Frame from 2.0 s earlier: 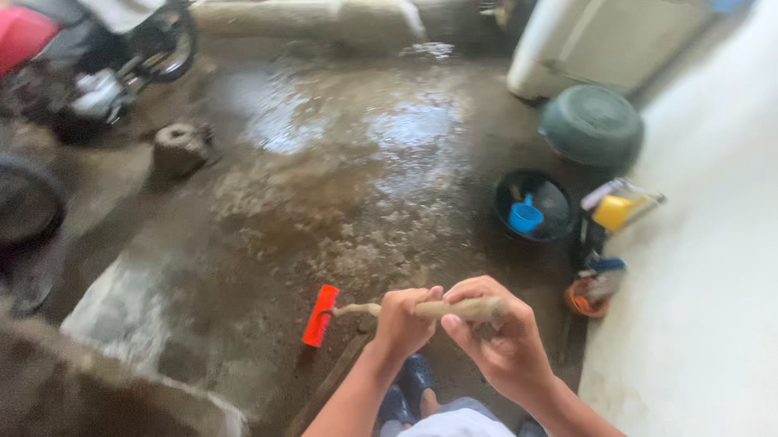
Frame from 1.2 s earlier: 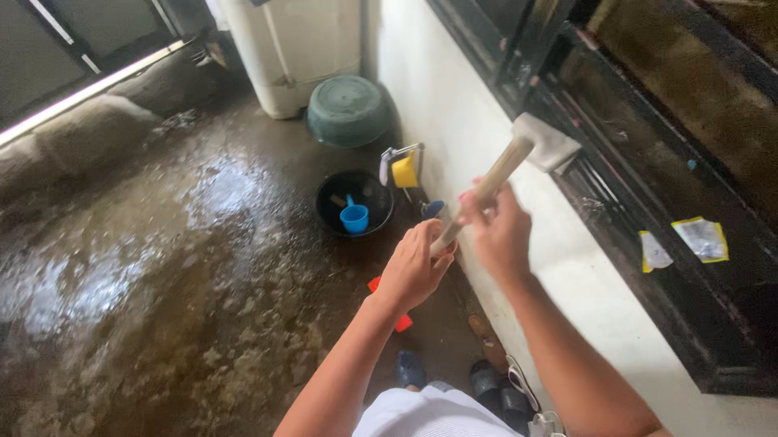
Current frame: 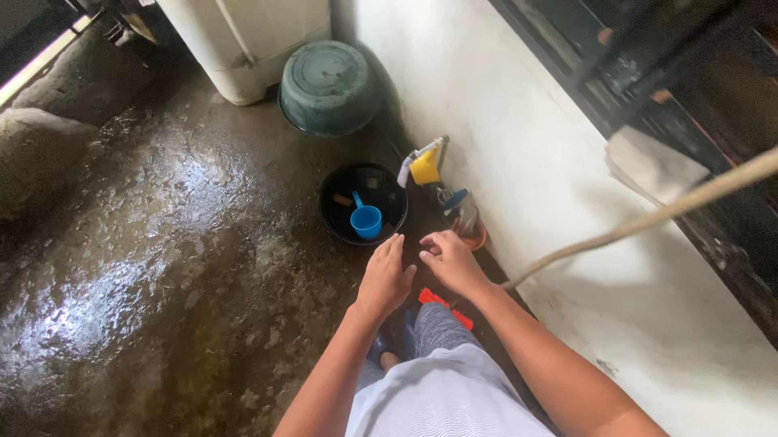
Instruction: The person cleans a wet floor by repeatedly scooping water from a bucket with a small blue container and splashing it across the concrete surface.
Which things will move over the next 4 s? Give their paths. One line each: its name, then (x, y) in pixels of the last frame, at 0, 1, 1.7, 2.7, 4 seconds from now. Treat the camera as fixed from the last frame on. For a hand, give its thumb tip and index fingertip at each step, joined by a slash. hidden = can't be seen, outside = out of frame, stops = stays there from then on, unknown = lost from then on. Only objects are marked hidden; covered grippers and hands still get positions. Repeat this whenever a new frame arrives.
blue plastic water dipper: (366, 220) (366, 220) (366, 220) (368, 210) (304, 393)
left hand: (413, 269)/(399, 235) (379, 182)/(375, 165) (349, 200)/(346, 188) (339, 212)/(336, 202) outside
right hand: (422, 254)/(424, 241) (412, 170)/(418, 154) (362, 200)/(353, 191) (378, 224)/(382, 223) (346, 356)/(363, 359)

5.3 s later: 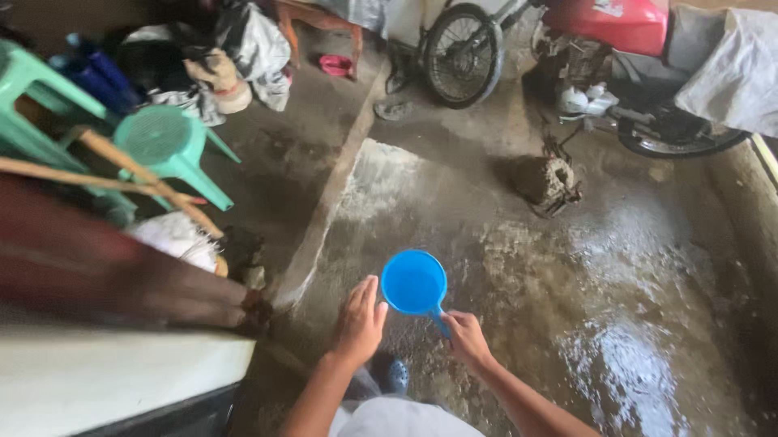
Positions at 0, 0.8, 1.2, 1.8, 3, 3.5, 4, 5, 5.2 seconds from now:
blue plastic water dipper: (415, 283) (368, 99) (361, 84) (375, 79) (396, 53) (399, 22) (384, 10) (428, 2) outside
left hand: (384, 305)/(373, 276) (344, 125)/(338, 110) (329, 96)/(321, 85) (333, 47)/(325, 43) (356, 6)/(354, 2) outside outside outside outside
right hand: (442, 312)/(439, 326) (396, 149)/(401, 167) (383, 126)/(393, 143) (388, 118)/(402, 132) (397, 104)/(398, 109) (392, 79)/(393, 85) (378, 68)/(377, 79) (412, 68)/(404, 71) (415, 66)/(409, 68)

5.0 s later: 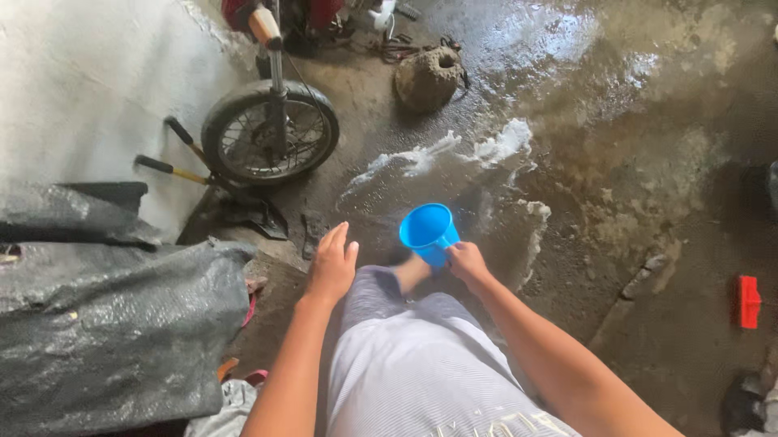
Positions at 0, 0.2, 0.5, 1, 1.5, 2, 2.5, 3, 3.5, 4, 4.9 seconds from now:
blue plastic water dipper: (429, 232) (432, 225) (462, 241) (477, 301) (575, 309) (583, 351) (648, 384) (748, 369) outside outside outside
left hand: (355, 243)/(345, 222) (359, 237)/(350, 217) (371, 239)/(363, 218) (384, 230)/(386, 211) (412, 248)/(418, 231) (525, 306)/(535, 289) (617, 378)/(636, 363) (705, 354)/(728, 344) outside outside outside
right hand: (449, 250)/(447, 260) (452, 247)/(448, 254) (473, 267)/(471, 275) (467, 318)/(475, 320) (509, 331)/(538, 328) (545, 367)/(558, 372) (625, 413)/(614, 411) (725, 394)/(712, 388) outside outside outside

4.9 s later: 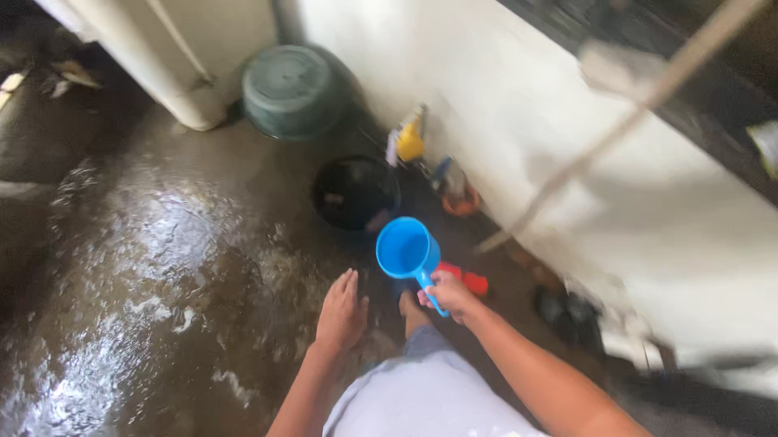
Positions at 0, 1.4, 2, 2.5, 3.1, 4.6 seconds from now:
blue plastic water dipper: (407, 250) (366, 205) (321, 188) (314, 312) outside outside
left hand: (365, 300)/(354, 273) (347, 227)/(335, 217) (318, 242)/(283, 233) (369, 357)/(338, 384) outside outside
right hand: (428, 289)/(424, 282) (383, 207)/(383, 210) (363, 188)/(357, 197) (354, 270)/(357, 278) outside outside

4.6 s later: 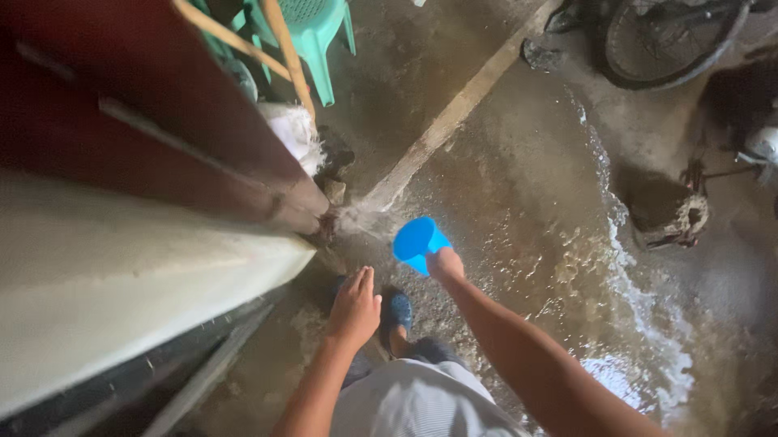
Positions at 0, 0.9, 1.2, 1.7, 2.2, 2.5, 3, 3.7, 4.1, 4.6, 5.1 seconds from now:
blue plastic water dipper: (421, 244) (476, 172) (435, 217) (466, 204) (509, 258) (459, 360) outside outside outside outside outside
left hand: (379, 296)/(369, 269) (392, 274)/(388, 243) (388, 279)/(385, 249) (370, 281)/(369, 251) (384, 305)/(394, 274) (406, 372)/(424, 344) outside outside outside outside outside
right hand: (425, 253)/(436, 262) (466, 196)/(469, 202) (437, 237)/(436, 241) (450, 218)/(456, 227) (458, 289)/(473, 281) (441, 385)/(437, 387) outside outside outside outside outside

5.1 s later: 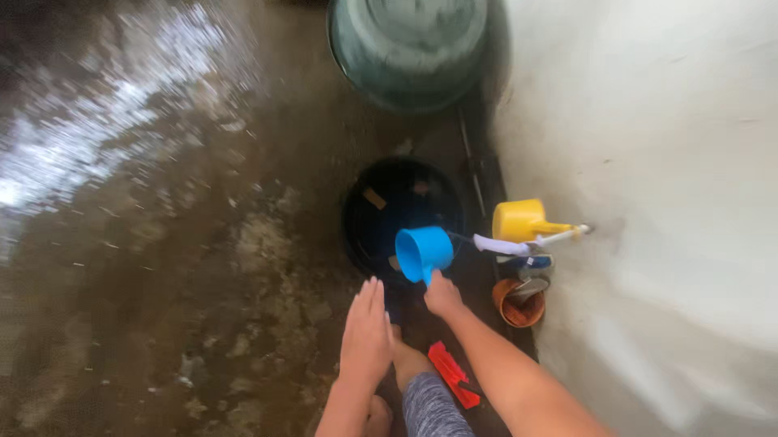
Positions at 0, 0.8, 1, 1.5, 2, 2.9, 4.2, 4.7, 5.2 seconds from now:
blue plastic water dipper: (423, 252) (396, 242) (398, 257) outside outside outside outside outside outside
left hand: (385, 316)/(378, 283) (373, 295)/(364, 271) (374, 320)/(360, 290) outside outside outside outside outside outside
right hand: (433, 288)/(434, 279) (422, 263)/(420, 271) (431, 286)/(430, 298) outside outside outside outside outside outside

